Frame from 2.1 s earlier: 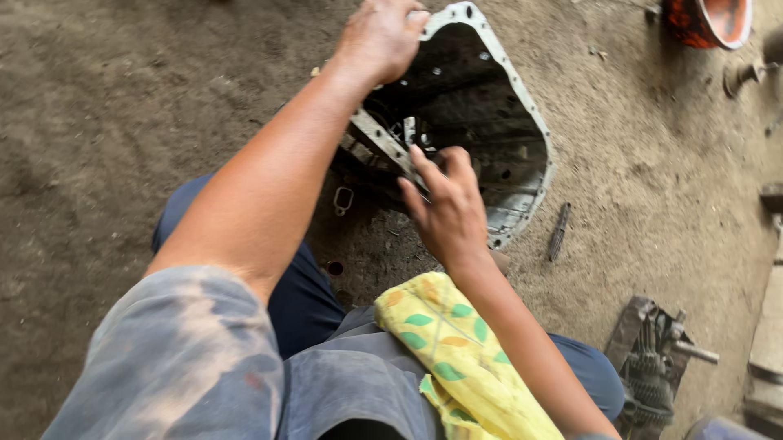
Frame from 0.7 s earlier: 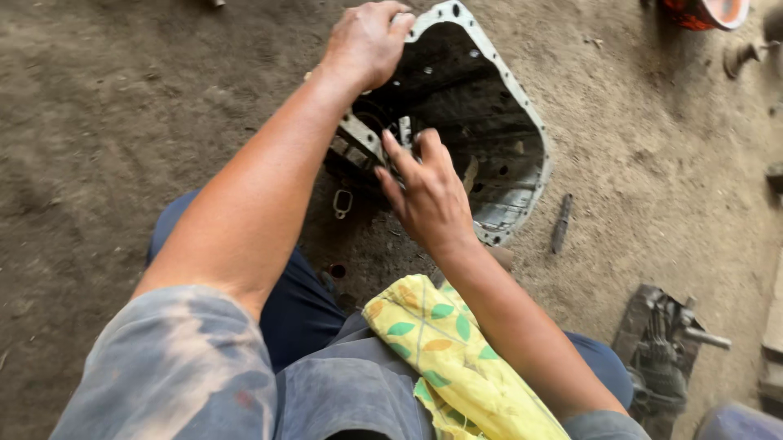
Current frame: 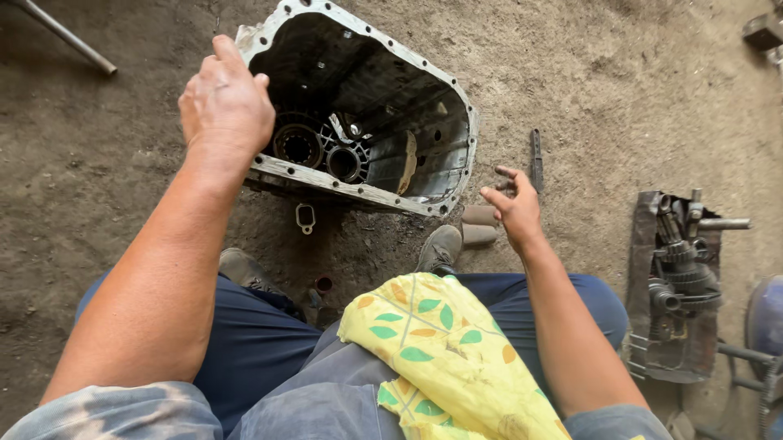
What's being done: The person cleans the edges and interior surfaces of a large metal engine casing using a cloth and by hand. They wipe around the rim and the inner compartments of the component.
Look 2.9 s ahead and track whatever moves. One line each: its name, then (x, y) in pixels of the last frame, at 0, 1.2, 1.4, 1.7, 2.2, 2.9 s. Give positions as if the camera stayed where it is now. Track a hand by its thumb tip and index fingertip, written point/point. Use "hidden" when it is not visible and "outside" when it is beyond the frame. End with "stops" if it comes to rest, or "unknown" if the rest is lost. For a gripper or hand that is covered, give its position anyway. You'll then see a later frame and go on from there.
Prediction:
large metal engine casing: (355, 112) (359, 125) (357, 118) (342, 112) (312, 110) (305, 108)
small metal flange gasket: (505, 187) (476, 201) (490, 211) (466, 199) (441, 206) (445, 202)
left hand: (262, 78)/(221, 52) (264, 56)/(234, 44) (261, 54)/(230, 36) (245, 48)/(219, 31) (216, 41)/(190, 15) (223, 43)/(201, 14)
right hand: (485, 193)/(496, 172) (467, 199)/(465, 200) (482, 214)/(485, 206) (464, 205)/(464, 196) (438, 200)/(436, 197) (441, 196)/(440, 196)

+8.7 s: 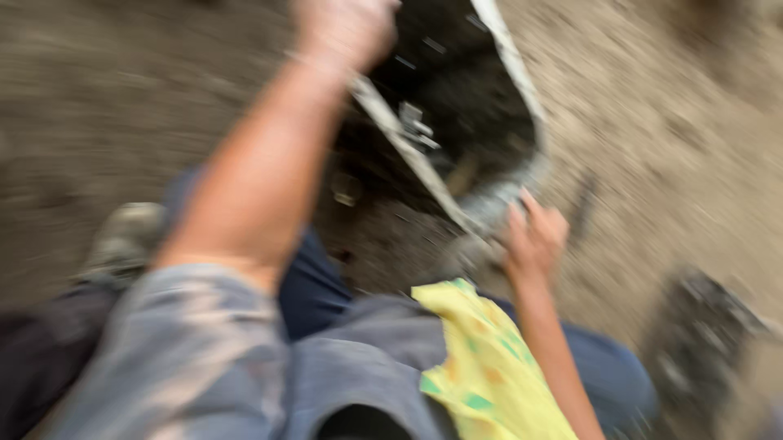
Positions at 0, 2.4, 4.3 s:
right hand: (509, 209)/(520, 192) (535, 185)/(533, 176) (526, 177)/(529, 188)

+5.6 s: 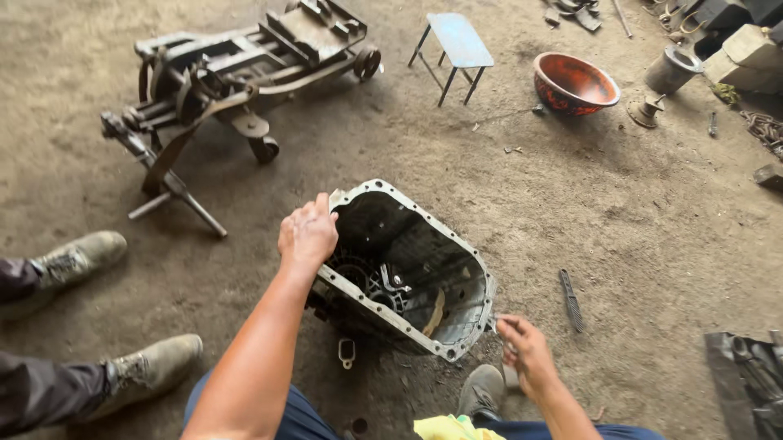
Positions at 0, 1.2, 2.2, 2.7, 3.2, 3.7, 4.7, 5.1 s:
large metal engine casing: (401, 271) (401, 274) (388, 267) (394, 263) (388, 262) stops
small metal flange gasket: (494, 323) (482, 327) (500, 334) (498, 324) (476, 281) (476, 308) (486, 285) (490, 300)
left hand: (336, 216)/(324, 205) (339, 222)/(325, 214) (325, 229)/(312, 212) (330, 223)/(316, 218) stops
right hand: (501, 325)/(498, 320) (483, 331)/(480, 317) (512, 316)/(492, 321) (510, 305)/(494, 313) (459, 287)/(476, 286) (466, 294)/(479, 303) (481, 279)/(494, 285) (486, 284)/(496, 290)

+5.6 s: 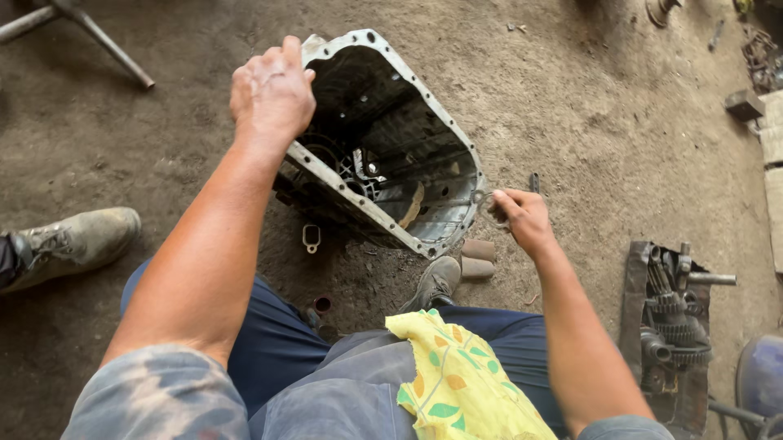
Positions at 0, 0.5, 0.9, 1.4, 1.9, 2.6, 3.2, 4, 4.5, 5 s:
small metal flange gasket: (489, 200) (487, 197) (488, 197) (486, 213) (486, 210) (486, 212) (494, 217) (498, 181) (476, 190) hidden
right hand: (496, 195)/(488, 206) (490, 196)/(493, 188) (477, 195)/(490, 185) (479, 211)/(489, 201) (480, 204)/(488, 198) (482, 209)/(490, 203) (504, 204)/(492, 204) (487, 176)/(492, 173) (465, 186)/(470, 185) (457, 195)/(468, 197)

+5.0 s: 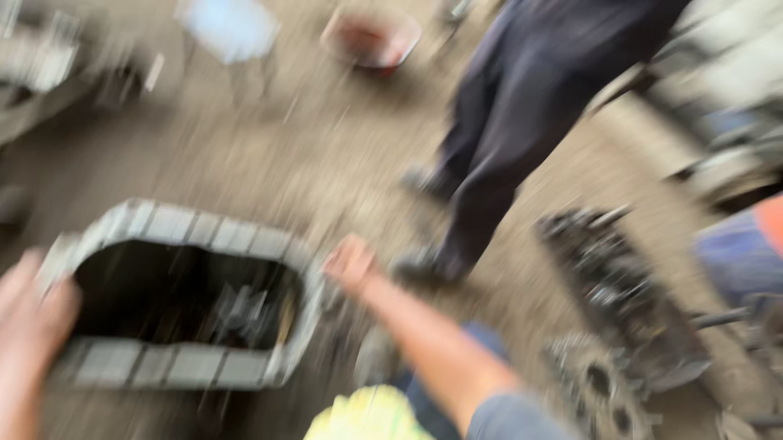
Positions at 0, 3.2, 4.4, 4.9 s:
large metal engine casing: (184, 297) (191, 284) (218, 254) (223, 259)
left hand: (74, 201)/(47, 205) (91, 242)/(92, 227) (81, 252)/(74, 245) (89, 254)/(82, 252)
right hand: (332, 261)/(344, 258) (326, 289)/(335, 278) (328, 296)/(343, 289) (332, 284)/(346, 280)

